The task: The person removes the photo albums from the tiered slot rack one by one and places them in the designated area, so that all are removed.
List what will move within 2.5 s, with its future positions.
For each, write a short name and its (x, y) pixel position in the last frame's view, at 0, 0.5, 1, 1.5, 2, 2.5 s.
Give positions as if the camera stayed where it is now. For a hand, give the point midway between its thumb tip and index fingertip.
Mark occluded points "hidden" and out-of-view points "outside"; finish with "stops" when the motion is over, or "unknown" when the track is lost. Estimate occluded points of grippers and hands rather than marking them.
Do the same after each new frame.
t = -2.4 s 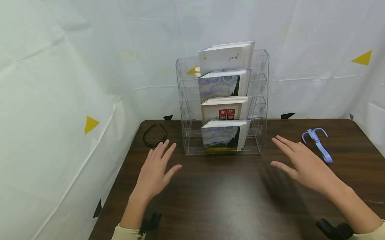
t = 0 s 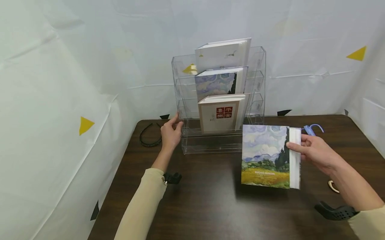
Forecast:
landscape painting photo album: (271, 157) (294, 177) (290, 169) stops
right hand: (283, 142) (304, 165) (306, 158) (305, 162) (262, 123) (238, 105)

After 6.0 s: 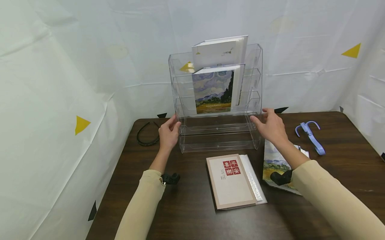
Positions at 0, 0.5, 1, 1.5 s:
left hand: (180, 118) (180, 118) (188, 94) (204, 86)

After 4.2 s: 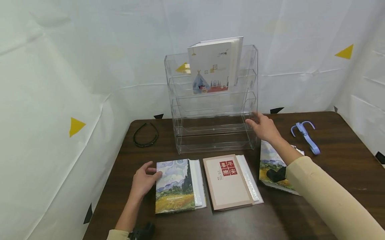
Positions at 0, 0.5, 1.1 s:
left hand: (160, 164) (173, 121) (196, 65)

